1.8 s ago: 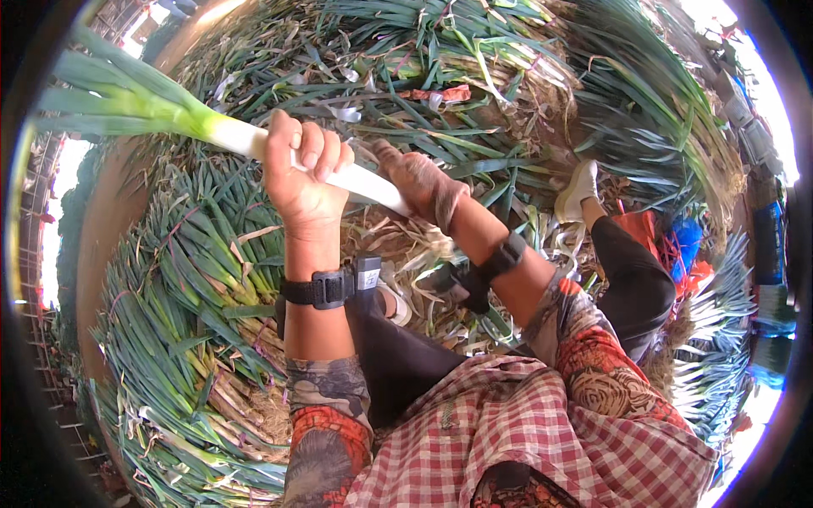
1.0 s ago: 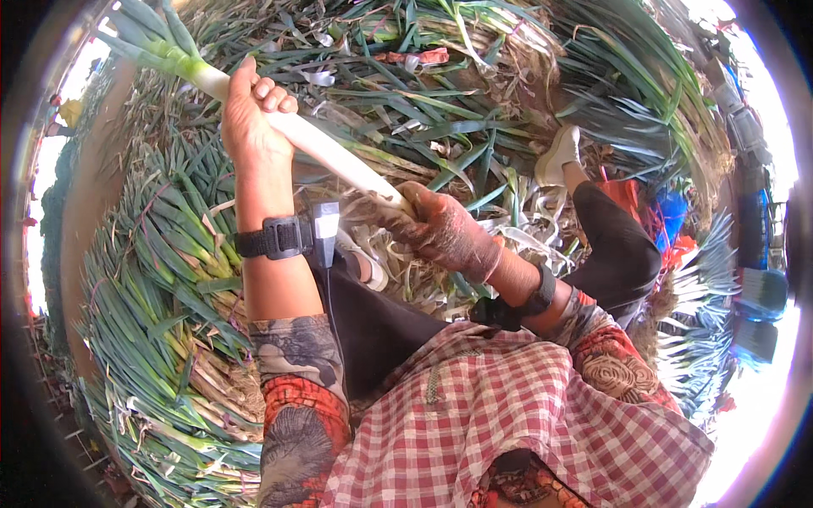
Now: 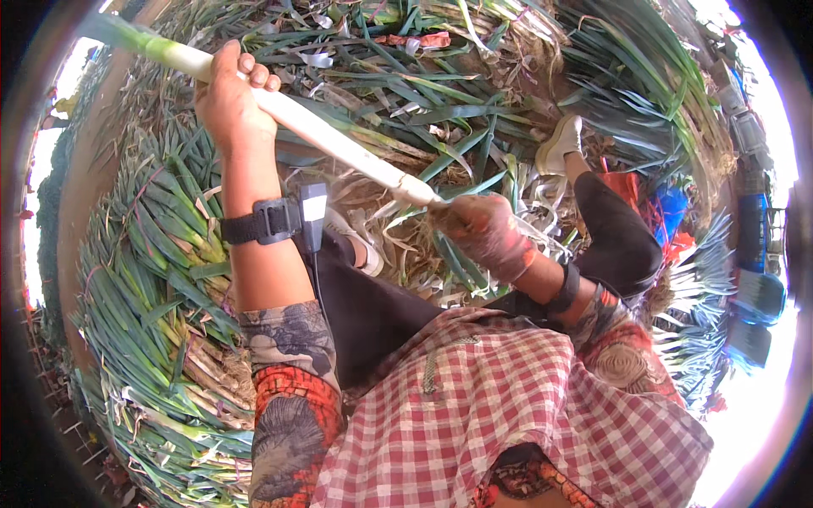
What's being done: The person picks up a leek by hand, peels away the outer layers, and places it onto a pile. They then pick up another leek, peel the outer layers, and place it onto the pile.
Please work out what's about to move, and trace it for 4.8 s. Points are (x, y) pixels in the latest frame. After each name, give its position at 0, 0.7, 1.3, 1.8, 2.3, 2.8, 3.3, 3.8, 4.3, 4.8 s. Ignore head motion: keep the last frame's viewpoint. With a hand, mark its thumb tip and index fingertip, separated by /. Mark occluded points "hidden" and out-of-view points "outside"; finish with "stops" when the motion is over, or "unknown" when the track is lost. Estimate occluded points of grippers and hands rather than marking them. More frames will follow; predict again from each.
leek with long white stalk and fanned leaves: (269, 102) (262, 103) (256, 110) (253, 112) (254, 102) (249, 108) (250, 104) (251, 85) (250, 99) (258, 109)
left hand: (236, 38)/(230, 51) (233, 51)/(226, 65) (223, 56)/(216, 69) (199, 62)/(195, 80) (196, 52)/(201, 75) (192, 59)/(194, 84) (206, 53)/(201, 67) (213, 38)/(212, 53) (197, 52)/(204, 66) (224, 58)/(215, 70)
right hand: (442, 227)/(447, 223) (393, 196)/(401, 170) (405, 189)/(402, 163) (464, 145)/(458, 140) (412, 170)/(420, 127) (401, 191)/(414, 161) (456, 206)/(460, 182) (405, 180)/(410, 144) (413, 171)/(417, 146) (471, 248)/(469, 246)

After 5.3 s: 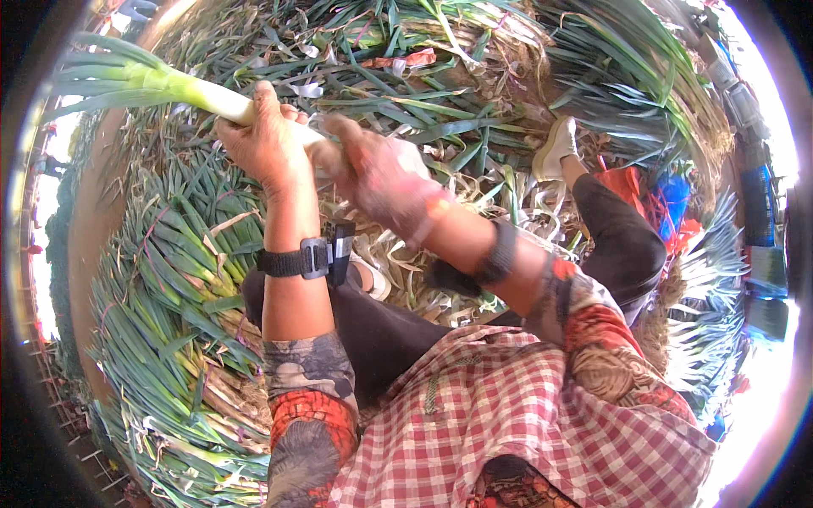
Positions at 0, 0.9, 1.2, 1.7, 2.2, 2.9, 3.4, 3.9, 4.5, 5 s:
leek with long white stalk and fanned leaves: (241, 109) (265, 152) (251, 143) (263, 103) (271, 123) (251, 99) (264, 72) (277, 109) (332, 65) (252, 68)
left hand: (261, 82)/(246, 97) (231, 115)/(228, 123) (233, 110)/(222, 118) (215, 98)/(249, 75) (226, 103)/(237, 90) (386, 144)/(392, 149) (211, 100)/(244, 70) (261, 102)/(259, 109) (347, 212)/(364, 206) (291, 72)/(289, 71)
right hand: (337, 169)/(342, 140) (436, 208)/(437, 174) (478, 186)/(494, 160) (411, 249)/(419, 223) (423, 231)/(433, 200) (415, 238)/(423, 223) (425, 210)/(442, 193) (426, 211)/(438, 191) (445, 188)/(453, 163) (431, 207)/(428, 178)

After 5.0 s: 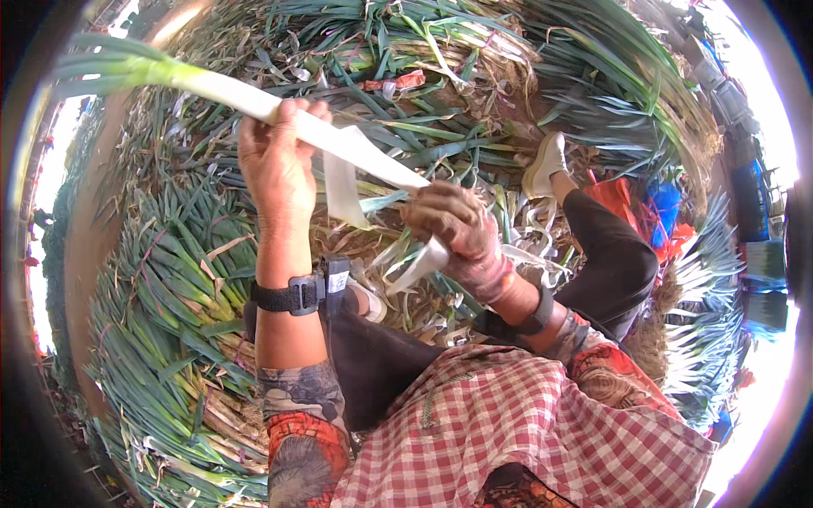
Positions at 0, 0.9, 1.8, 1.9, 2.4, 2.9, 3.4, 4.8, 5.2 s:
leek with long white stalk and fanned leaves: (248, 100) (234, 127) (233, 197) (234, 201) (422, 70) (738, 305) hidden hidden hidden
leek with yellowish outer layers: hidden hidden hidden hidden hidden hidden hidden (327, 184) (275, 171)
left hand: (285, 105)/(284, 103) (242, 124)/(246, 108) (188, 148)/(193, 177) (196, 148)/(200, 176) (379, 129)/(384, 129) (374, 136)/(377, 139) (350, 136)/(364, 143) (240, 226)/(254, 228) (287, 169)/(287, 165)
right hand: (424, 234)/(421, 207) (390, 201)/(396, 194) (493, 226)/(502, 225) (502, 228)/(516, 228) (434, 200)/(435, 200) (700, 324)/(705, 319) (650, 354)/(646, 362) (404, 214)/(404, 208) (424, 241)/(422, 224)

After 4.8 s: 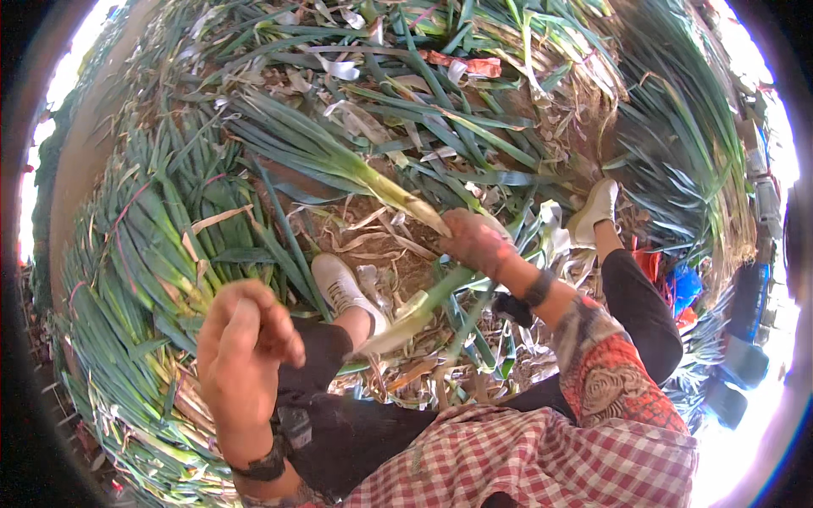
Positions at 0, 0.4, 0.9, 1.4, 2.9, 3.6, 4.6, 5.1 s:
leek with yellowish outer layers: (362, 175) (306, 200) (311, 148) (344, 75) (391, 185) (374, 273) (253, 274) (262, 282)
left hand: (242, 302)/(264, 298) (332, 225)/(328, 195) (343, 217)/(348, 164) (481, 302)/(476, 285) (328, 179)/(421, 160) (360, 300)/(428, 232) (115, 192)/(149, 169) (102, 200)/(130, 180)
right hand: (448, 241)/(448, 231) (483, 322)/(490, 308) (449, 335)/(460, 304) (495, 410)/(459, 385) (474, 416)/(465, 369) (436, 374)/(424, 326) (504, 389)/(503, 376) (457, 373)/(419, 313)

